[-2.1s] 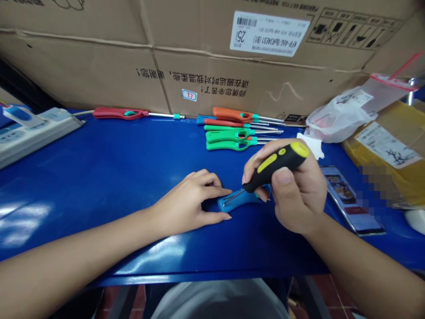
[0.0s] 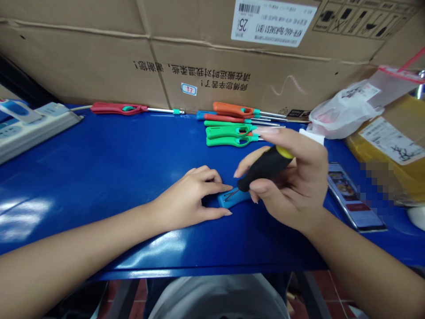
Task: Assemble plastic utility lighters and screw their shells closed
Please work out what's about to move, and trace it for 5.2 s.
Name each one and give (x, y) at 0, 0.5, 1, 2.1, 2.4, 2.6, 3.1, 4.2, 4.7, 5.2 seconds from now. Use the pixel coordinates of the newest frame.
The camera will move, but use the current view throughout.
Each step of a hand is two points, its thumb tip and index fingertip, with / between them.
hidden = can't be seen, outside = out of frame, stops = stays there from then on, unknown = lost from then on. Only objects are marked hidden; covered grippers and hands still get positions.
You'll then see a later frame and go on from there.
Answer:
black and yellow screwdriver: (263, 172) (260, 175) (256, 178) (257, 174) (257, 170) (264, 177) (254, 168) (255, 169) (251, 171) (254, 177)
blue utility lighter: (239, 196) (241, 197) (239, 197) (240, 196) (241, 194) (235, 197) (242, 194) (242, 194) (240, 194) (230, 197)

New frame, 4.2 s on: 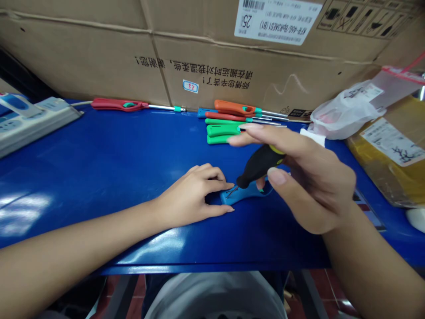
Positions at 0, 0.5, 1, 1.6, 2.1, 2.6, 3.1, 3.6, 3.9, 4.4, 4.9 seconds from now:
black and yellow screwdriver: (258, 166) (254, 168) (257, 174) (248, 169) (257, 174) (259, 167) (256, 167) (249, 165) (250, 174) stops
blue utility lighter: (242, 192) (241, 193) (230, 195) (241, 192) (233, 195) (241, 193) (241, 192) (241, 191) (236, 195) (240, 194) (240, 195)
right hand: (261, 177)/(241, 134) (246, 181)/(237, 144) (235, 191)/(241, 158) (258, 170)/(235, 144) (245, 184)/(240, 156) (246, 179)/(238, 144) (255, 179)/(235, 144) (252, 179)/(231, 143) (243, 184)/(231, 157) (262, 178)/(234, 160) (252, 182)/(236, 159)

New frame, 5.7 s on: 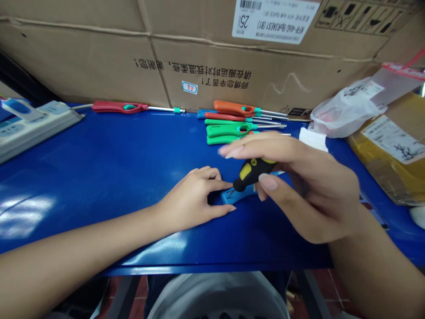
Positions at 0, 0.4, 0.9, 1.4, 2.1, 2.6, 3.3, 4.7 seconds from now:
blue utility lighter: (241, 193) (232, 196) (231, 198) (246, 189) (242, 187) (223, 159) (230, 167) (233, 172)
left hand: (235, 206)/(236, 190) (234, 204)/(235, 190) (237, 206)/(237, 192) (221, 205)/(226, 190) (222, 188)/(229, 179) (206, 155)/(207, 158) (225, 174)/(220, 171) (214, 179)/(223, 167)
right hand: (260, 179)/(234, 161) (237, 192)/(235, 174) (233, 205)/(238, 187) (305, 145)/(319, 123) (262, 159)/(251, 156) (283, 161)/(271, 155) (256, 174)/(242, 170) (249, 177)/(243, 177)

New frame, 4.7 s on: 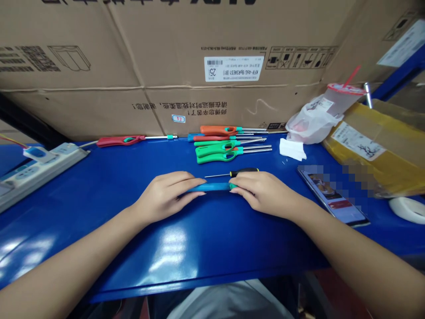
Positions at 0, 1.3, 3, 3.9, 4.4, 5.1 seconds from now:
blue utility lighter: (217, 187) (216, 185) (219, 142) stops
red utility lighter body: (123, 141) (123, 141) hidden (190, 194) (212, 202) (214, 200)
green plastic trigger: hidden hidden hidden (185, 193) (221, 201) (226, 185)
right hand: (232, 189)/(229, 190) (237, 184)/(229, 179) (249, 172)/(242, 169) (236, 187)/(231, 182) (233, 207)/(230, 198) (234, 184)/(232, 187)

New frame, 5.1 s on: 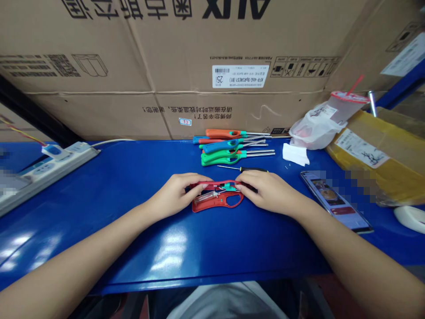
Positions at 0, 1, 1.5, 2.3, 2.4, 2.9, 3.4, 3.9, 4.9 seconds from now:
red lighter shell cover: (216, 183) (217, 187) (215, 185) (216, 190) (217, 203) (227, 233) stops
metal nozzle tube with wires: (262, 184) hidden hidden (276, 212) (262, 206) (271, 209) (264, 193) (260, 192) (254, 192)
green plastic trigger: (230, 187) (232, 198) (234, 199) (237, 201) (238, 201) (238, 201) (238, 201) (241, 199) hidden
left hand: (206, 185)/(215, 183) (207, 186)/(217, 183) (208, 187)/(217, 186) (207, 188)/(213, 179) (209, 197)/(219, 189) (210, 212)/(216, 203) (203, 207)/(211, 198) (209, 204)/(215, 196) (213, 194)/(215, 194)
right hand: (237, 186)/(235, 189) (230, 193)/(222, 185) (227, 192)/(231, 187) (236, 198)/(231, 169) (241, 221)/(228, 184) (256, 205)/(260, 201) (260, 197)/(256, 198) (247, 199)/(242, 194) (230, 191)/(230, 192)

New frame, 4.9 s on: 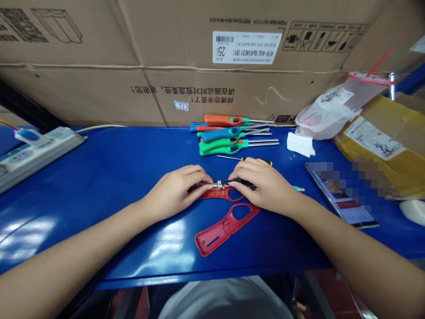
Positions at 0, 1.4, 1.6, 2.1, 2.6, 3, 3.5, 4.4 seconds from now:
red utility lighter body: (218, 193) (218, 193) (218, 193) (217, 191) (214, 179) stops
red lighter shell cover: (226, 228) (226, 228) (226, 228) (226, 228) (226, 228) (226, 226) (226, 203) (227, 203)
clear lighter gas tank: (211, 185) (206, 179) (203, 179) (208, 177) (205, 171) (202, 169) stops
metal nozzle tube with wires: (259, 186) (248, 183) (249, 183) (263, 178) (262, 183) (250, 185) stops
green plastic trigger: hidden hidden hidden (241, 168) (241, 168) (239, 166) (248, 166) (253, 173)
left hand: (212, 187)/(214, 186) (209, 182)/(210, 179) (209, 182)/(212, 175) (206, 197)/(208, 187) (209, 187)/(204, 172) (215, 246)/(211, 227) (207, 211)/(204, 202) (200, 171)/(198, 168)
right hand: (231, 184)/(230, 185) (234, 186)/(235, 191) (235, 186)/(230, 184) (262, 182)/(261, 182) (258, 189)/(256, 189) (248, 168)/(236, 167) (251, 169)/(245, 167) (249, 173)/(241, 166)

